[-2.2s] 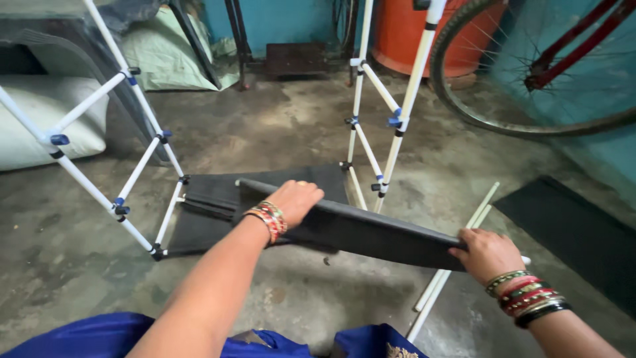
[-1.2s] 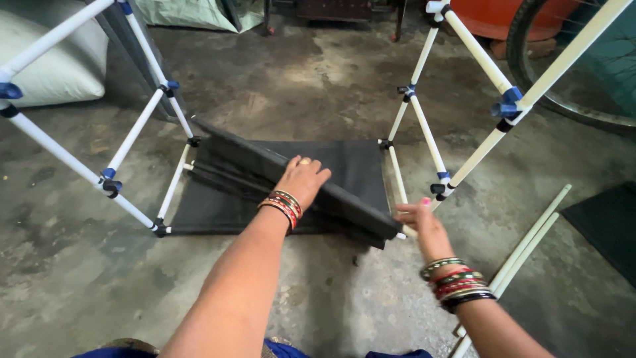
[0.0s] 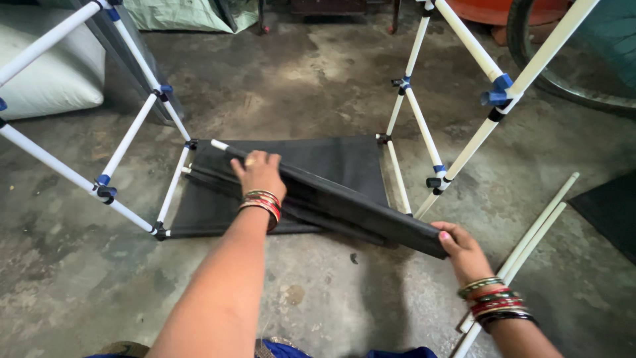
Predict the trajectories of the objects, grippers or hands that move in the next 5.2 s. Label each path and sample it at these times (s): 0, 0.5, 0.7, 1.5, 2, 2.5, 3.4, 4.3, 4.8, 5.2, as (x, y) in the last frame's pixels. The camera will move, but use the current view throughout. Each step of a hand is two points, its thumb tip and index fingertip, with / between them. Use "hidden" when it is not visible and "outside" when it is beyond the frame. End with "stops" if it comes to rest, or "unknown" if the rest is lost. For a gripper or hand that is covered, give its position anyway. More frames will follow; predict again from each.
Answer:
black fabric shelf with rods: (323, 204) (321, 210) (322, 210) (312, 212) (301, 211) (299, 213) (264, 209) stops
black fabric sheet: (611, 209) (611, 209) (611, 209) (611, 209) (611, 209) (611, 209) (611, 209) (611, 209) outside outside
white plastic rod: (521, 247) (521, 247) (521, 247) (521, 247) (521, 247) (521, 247) (521, 247) (495, 238) stops
left hand: (273, 177)/(275, 161) (221, 162)/(199, 162) (210, 168)/(211, 167) (217, 178)/(203, 175) (295, 179)/(279, 166) (373, 220)/(372, 213) (453, 299)/(465, 270) (464, 255)/(485, 235) stops
right hand: (440, 233)/(433, 227) (461, 240)/(448, 233) (463, 235)/(450, 227) (436, 223)/(430, 219) (432, 208)/(417, 228) (443, 224)/(439, 229) (481, 269)/(491, 264) (600, 269)/(627, 263) (605, 274)/outside (601, 289)/(608, 283)

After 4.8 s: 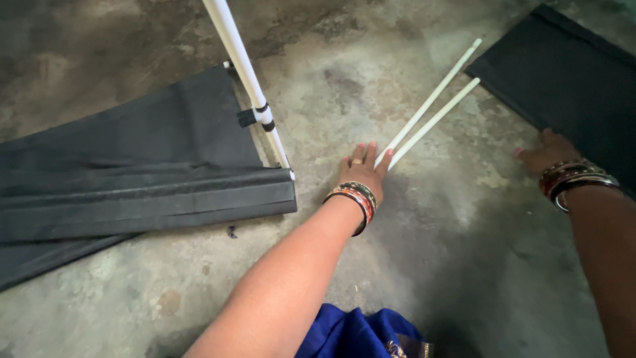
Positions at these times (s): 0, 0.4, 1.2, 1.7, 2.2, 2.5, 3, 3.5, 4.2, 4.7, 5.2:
black fabric sheet: (581, 94) (595, 180) hidden hidden hidden hidden hidden hidden hidden hidden hidden
white plastic rod: (383, 156) (384, 153) (423, 113) hidden hidden hidden hidden hidden hidden hidden hidden
left hand: (367, 182)/(388, 149) (371, 178)/(387, 154) (397, 110)/(402, 92) unknown
right hand: (516, 151)/(549, 131) (512, 169)/(519, 160) outside unknown

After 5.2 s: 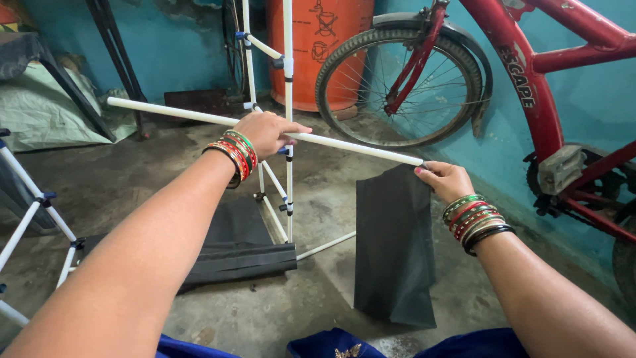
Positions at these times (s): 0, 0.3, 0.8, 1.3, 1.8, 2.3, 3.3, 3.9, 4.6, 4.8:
black fabric sheet: (396, 244) (393, 245) (387, 249) (385, 252) (386, 246) (378, 235) (364, 241) (378, 252) (371, 242) (372, 244)
white plastic rod: (268, 129) (261, 127) (254, 129) (261, 140) (252, 138) (244, 134) (234, 162) (250, 164) (252, 182) (249, 177)
left hand: (296, 143)/(308, 130) (288, 139)/(300, 129) (277, 143)/(290, 136) (279, 151)/(291, 143) (276, 147)/(285, 140) (268, 143)/(278, 136) (257, 170)/(265, 163) (288, 179)/(297, 172) (268, 184)/(277, 175) (271, 181)/(279, 173)
right hand: (417, 171)/(419, 168) (414, 166)/(415, 163) (400, 175)/(392, 168) (406, 175)/(392, 161) (406, 167)/(406, 168) (400, 150)/(403, 151) (361, 158)/(364, 156) (344, 175)/(342, 172) (393, 169)/(390, 167) (392, 169)/(388, 169)

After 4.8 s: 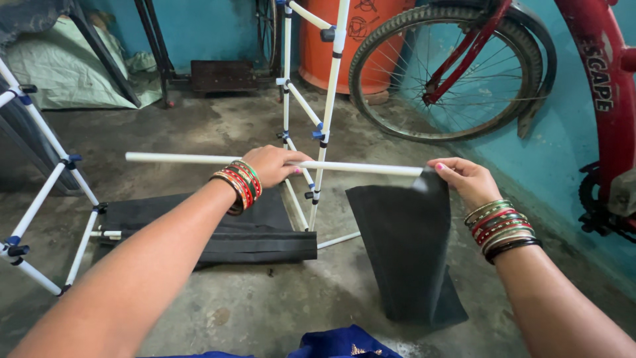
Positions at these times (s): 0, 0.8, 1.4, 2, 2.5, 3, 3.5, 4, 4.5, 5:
black fabric sheet: (405, 249) (414, 254) (419, 247) (413, 251) (433, 236) (490, 225) (469, 202) (483, 210) (481, 216) (444, 226)
white plastic rod: (278, 163) (274, 157) (273, 162) (286, 181) (341, 169) (395, 187) (431, 169) (459, 175) (476, 185) (467, 199)
left hand: (302, 170)/(312, 161) (328, 175)/(334, 164) (319, 172)/(321, 168) (335, 190)/(331, 188) (296, 168)/(289, 171) (360, 186)/(350, 186) (305, 165)/(296, 166) (320, 167)/(316, 168) (346, 182)/(349, 160) (352, 194)/(351, 189)
right hand: (438, 167)/(432, 167) (408, 180)/(411, 179) (404, 178)/(409, 176) (376, 193)/(377, 190) (402, 181)/(402, 175) (358, 190)/(352, 180) (418, 176)/(427, 171) (404, 177)/(409, 172) (393, 186)/(397, 179) (414, 201)/(413, 190)

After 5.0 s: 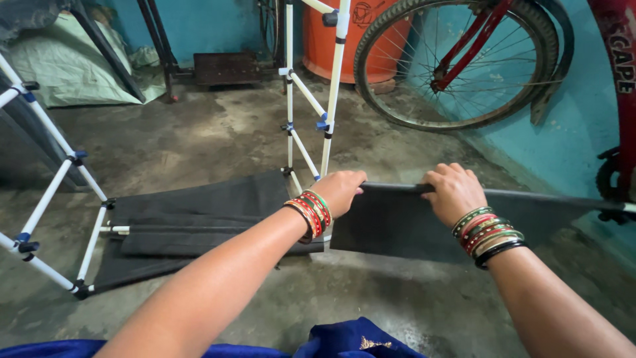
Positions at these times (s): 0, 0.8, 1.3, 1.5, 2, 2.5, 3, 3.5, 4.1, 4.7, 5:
black fabric sheet: (457, 221) (435, 231) (438, 237) (438, 228) (440, 217) (441, 256) (448, 281) (451, 287) (437, 279) (462, 286) (467, 293)
white plastic rod: (482, 193) (446, 197) (451, 199) (462, 197) (466, 221) (457, 290) (446, 342) (446, 342) (431, 329) (463, 322) (465, 326)
white plastic rod: (348, 237) (348, 237) (348, 237) (348, 237) (348, 237) (348, 237) (348, 237) (362, 153) (366, 135) (408, 168) (351, 200)
left hand: (360, 188)/(359, 184) (314, 174)/(318, 167) (318, 177)/(317, 170) (332, 176)/(333, 170) (363, 191)/(367, 189) (353, 260)/(356, 260) (345, 250)/(345, 248) (343, 252)/(344, 247) (363, 237)/(357, 224) (319, 167)/(315, 163) (265, 180)/(264, 180)
right hand: (425, 195)/(424, 184) (593, 196)/(608, 210) (587, 215)/(592, 211) (595, 206)/(616, 196) (458, 221)/(456, 212) (443, 294)/(433, 277) (425, 317)/(436, 307) (394, 240)/(390, 220) (391, 217)/(393, 212) (444, 221)/(449, 214) (440, 228)/(443, 219)

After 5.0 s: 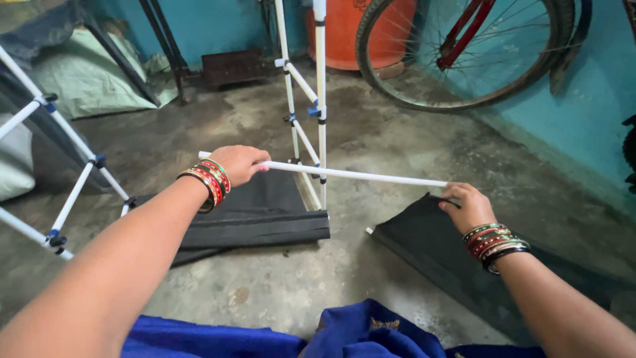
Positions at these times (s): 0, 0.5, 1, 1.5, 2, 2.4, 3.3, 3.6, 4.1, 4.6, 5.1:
black fabric sheet: (472, 268) (463, 264) (464, 266) (456, 261) (450, 258) (449, 263) (478, 254) (473, 254) (482, 252) (486, 258) (450, 263)
white plastic rod: (467, 298) (458, 294) (457, 289) (460, 292) (459, 291) (457, 293) (453, 295) (449, 298) (452, 283) (456, 286) (444, 279)
white plastic rod: (328, 172) (308, 180) (267, 181) (267, 173) (269, 171) (268, 167) (313, 186) (332, 192) (381, 195) (412, 204) (428, 228)
left hand: (266, 166)/(266, 167) (249, 173)/(252, 171) (309, 193)/(325, 185) (298, 185)/(315, 175) (300, 185)/(319, 178) (293, 183)/(318, 176) (347, 200)/(350, 194) (346, 203)/(346, 190) (345, 196)/(337, 192) (322, 189)/(318, 189) (354, 207)/(357, 202)
right hand: (443, 205)/(446, 196) (437, 205)/(440, 196) (403, 203)/(405, 196) (425, 201)/(429, 194) (418, 201)/(420, 193) (414, 203)/(411, 194) (382, 199)/(383, 194) (383, 207)/(383, 200) (386, 202)/(387, 195) (389, 205)/(388, 196) (374, 215)/(373, 200)

